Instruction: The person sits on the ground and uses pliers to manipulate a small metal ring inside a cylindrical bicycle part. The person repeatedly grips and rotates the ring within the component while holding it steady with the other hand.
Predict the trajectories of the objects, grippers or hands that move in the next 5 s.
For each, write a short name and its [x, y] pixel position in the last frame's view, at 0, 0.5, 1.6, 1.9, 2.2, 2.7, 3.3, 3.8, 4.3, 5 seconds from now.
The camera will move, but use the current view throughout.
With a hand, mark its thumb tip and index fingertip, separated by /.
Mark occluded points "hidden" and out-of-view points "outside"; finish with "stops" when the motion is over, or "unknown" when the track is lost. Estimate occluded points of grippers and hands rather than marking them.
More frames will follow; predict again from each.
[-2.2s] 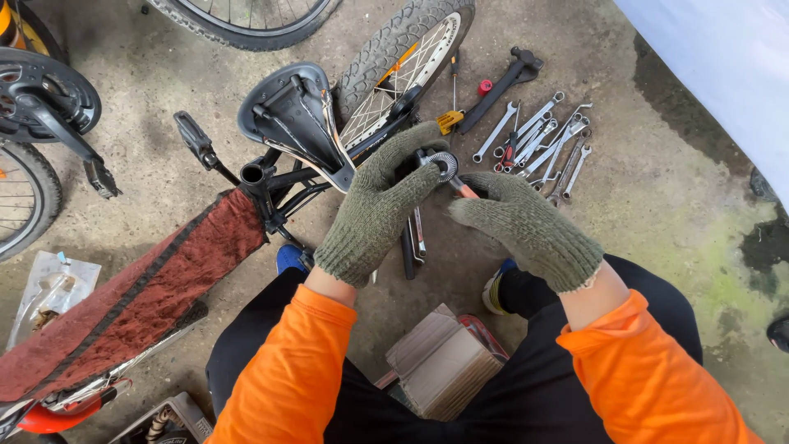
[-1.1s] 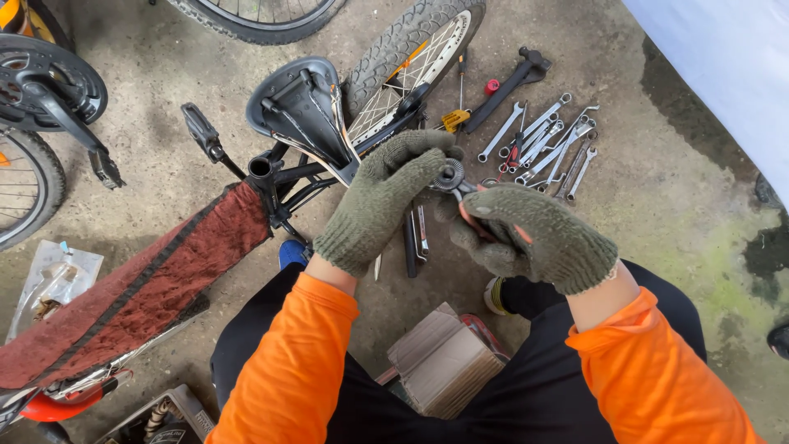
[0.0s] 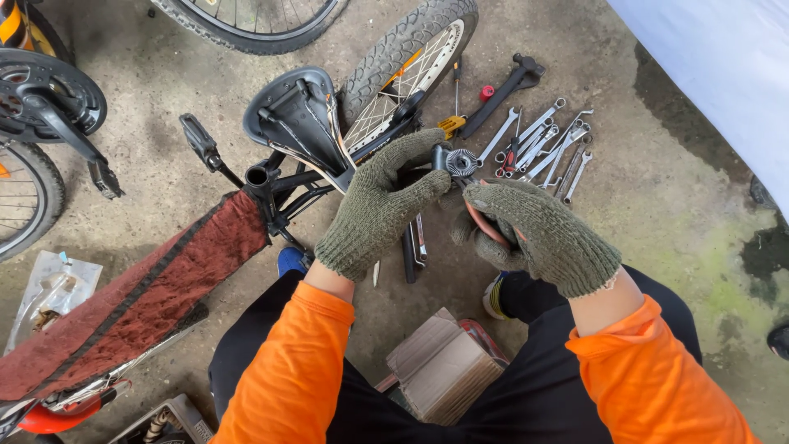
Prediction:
orange-handled pliers: [476, 202] [474, 194] [471, 184] [470, 187] [471, 192] [452, 210] [455, 211] [440, 217] [455, 216] [455, 210]
metal bicycle seat clamp: [454, 162] [449, 154] [439, 157] [440, 161] [439, 163] [430, 172] [429, 178] [432, 180] [439, 175] [450, 170]
left hand: [443, 180]/[437, 136] [446, 174]/[434, 129] [441, 175]/[426, 141] [439, 176]/[427, 140] [440, 175]/[430, 141] [448, 179]/[437, 146] [442, 188]/[438, 158] [427, 172]/[438, 153] [449, 189]/[444, 139] [449, 176]/[454, 143]
right hand: [481, 184]/[490, 223] [494, 174]/[472, 190] [459, 196]/[462, 170] [461, 199]/[461, 171] [457, 205]/[458, 190] [440, 225]/[452, 174] [416, 229]/[429, 210] [442, 216]/[436, 228] [460, 210]/[456, 216] [447, 222]/[438, 222]

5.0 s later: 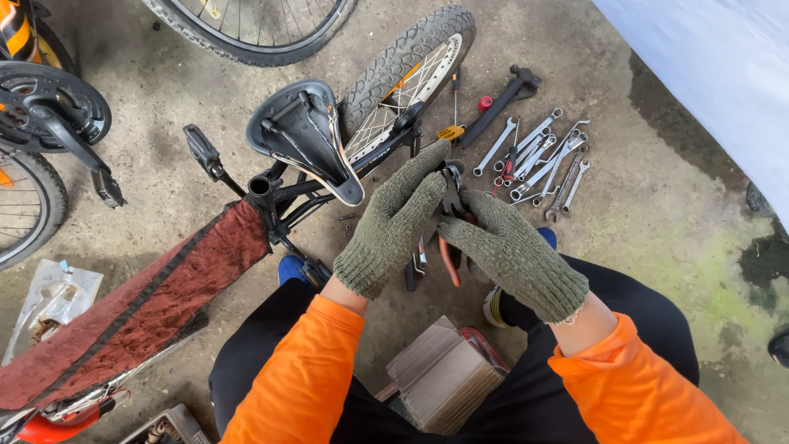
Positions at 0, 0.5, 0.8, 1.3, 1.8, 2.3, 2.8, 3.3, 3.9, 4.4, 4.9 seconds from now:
orange-handled pliers: [454, 215] [453, 216] [451, 214] [448, 215] [451, 213] [445, 222] [441, 231] [451, 206] [462, 204] stops
metal bicycle seat clamp: [449, 175] [452, 178] [447, 177] [442, 172] [442, 173] [445, 183] [442, 190] [448, 165] [475, 170] [473, 166] [460, 166]
left hand: [448, 181]/[453, 148] [449, 179]/[454, 148] [442, 175]/[452, 147] [447, 177]/[444, 134] [473, 234]/[445, 133] [435, 273]/[440, 156] [431, 261]/[436, 163] [449, 226]/[445, 213] [473, 213]/[462, 225] [473, 197]/[487, 206] [451, 192]/[467, 226]
right hand: [446, 226]/[437, 226] [443, 223]/[428, 224] [445, 223]/[421, 219] [438, 225]/[425, 224] [433, 229]/[433, 221] [442, 238]/[428, 239] [453, 262]/[445, 240] [454, 230]/[458, 205] [482, 188]/[467, 190] [480, 180]/[463, 177] [440, 187]/[447, 177]

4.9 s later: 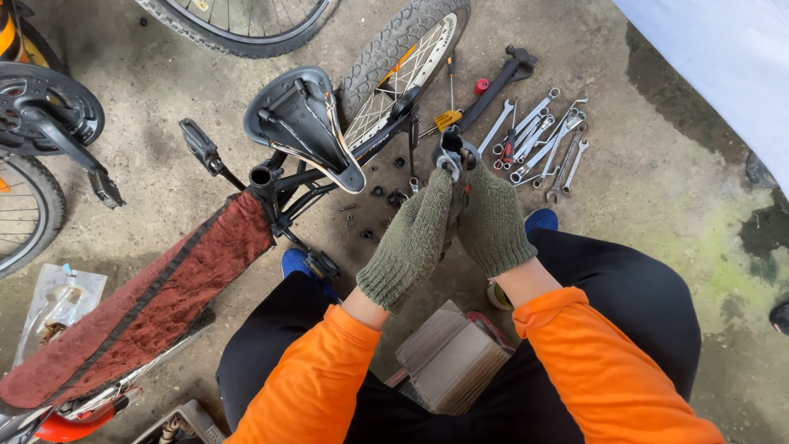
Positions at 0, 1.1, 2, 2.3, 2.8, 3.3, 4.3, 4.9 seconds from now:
orange-handled pliers: [457, 192] [448, 191] [436, 200] [444, 206] [433, 208] [441, 208] [432, 203] [446, 203]
metal bicycle seat clamp: [454, 152] [448, 148] [429, 159] [443, 165] [426, 165] [439, 167] [422, 153] [411, 149]
left hand: [444, 177]/[462, 212] [428, 163]/[429, 222] [421, 172]/[429, 234] [429, 184]/[455, 221] [417, 187]/[428, 238] [419, 189]/[438, 235] [420, 164]/[422, 137] [410, 157]/[411, 129]
right hand: [435, 175]/[442, 164] [451, 198]/[450, 162] [439, 205]/[425, 175] [449, 216]/[446, 190] [436, 212]/[432, 180] [430, 208]/[436, 199] [439, 222]/[419, 209] [432, 220]/[429, 219]

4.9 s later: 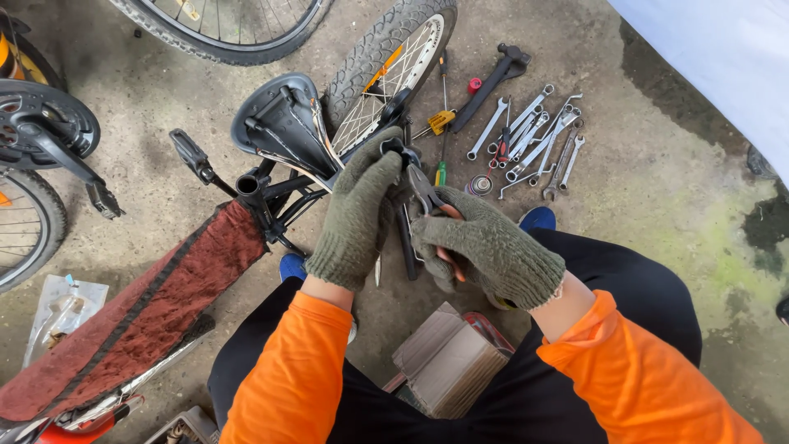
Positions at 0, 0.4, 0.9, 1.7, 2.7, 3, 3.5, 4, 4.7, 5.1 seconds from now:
orange-handled pliers: [435, 208] [439, 213] [430, 221] [422, 228] [427, 225] [429, 221] [430, 225] [427, 222] [440, 211] [449, 199]
metal bicycle seat clamp: [399, 154] [391, 155] [393, 167] [403, 194] [409, 194] [414, 195] [420, 189] [407, 185] [408, 185] [423, 172]
left hand: [399, 162]/[400, 135] [356, 146]/[385, 126] [360, 150]/[390, 149] [389, 168]/[402, 168] [380, 171]/[411, 164] [389, 160]/[425, 159] [401, 174]/[422, 162] [377, 157]/[392, 159] [408, 170]/[411, 142] [414, 174]/[409, 147]
right hand: [421, 225]/[419, 224] [426, 234]/[420, 225] [420, 238]/[421, 246] [414, 237]/[410, 243] [421, 224]/[423, 250] [423, 218]/[427, 247] [414, 245]/[416, 241] [416, 240]/[414, 209] [431, 218]/[434, 188] [452, 204]/[452, 181]

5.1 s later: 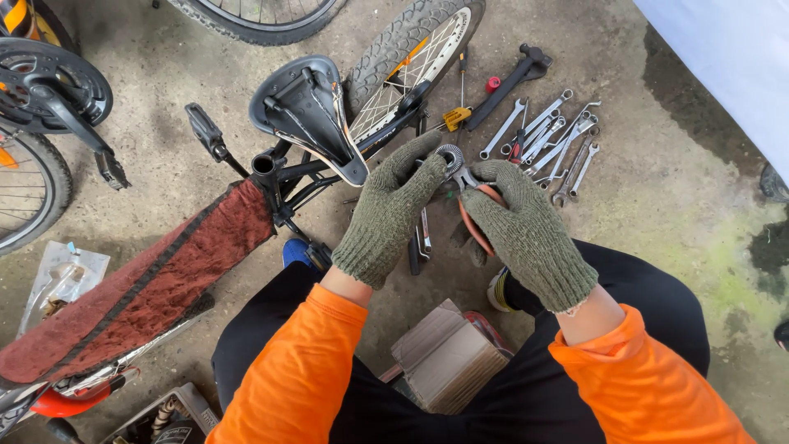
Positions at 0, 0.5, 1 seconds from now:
metal bicycle seat clamp: [446, 160] [450, 160] [421, 149]
left hand: [438, 161]/[434, 134] [444, 161]/[439, 135] [403, 136]/[412, 137]
right hand: [474, 195]/[474, 172] [473, 194]/[463, 201] [471, 194]/[473, 166]

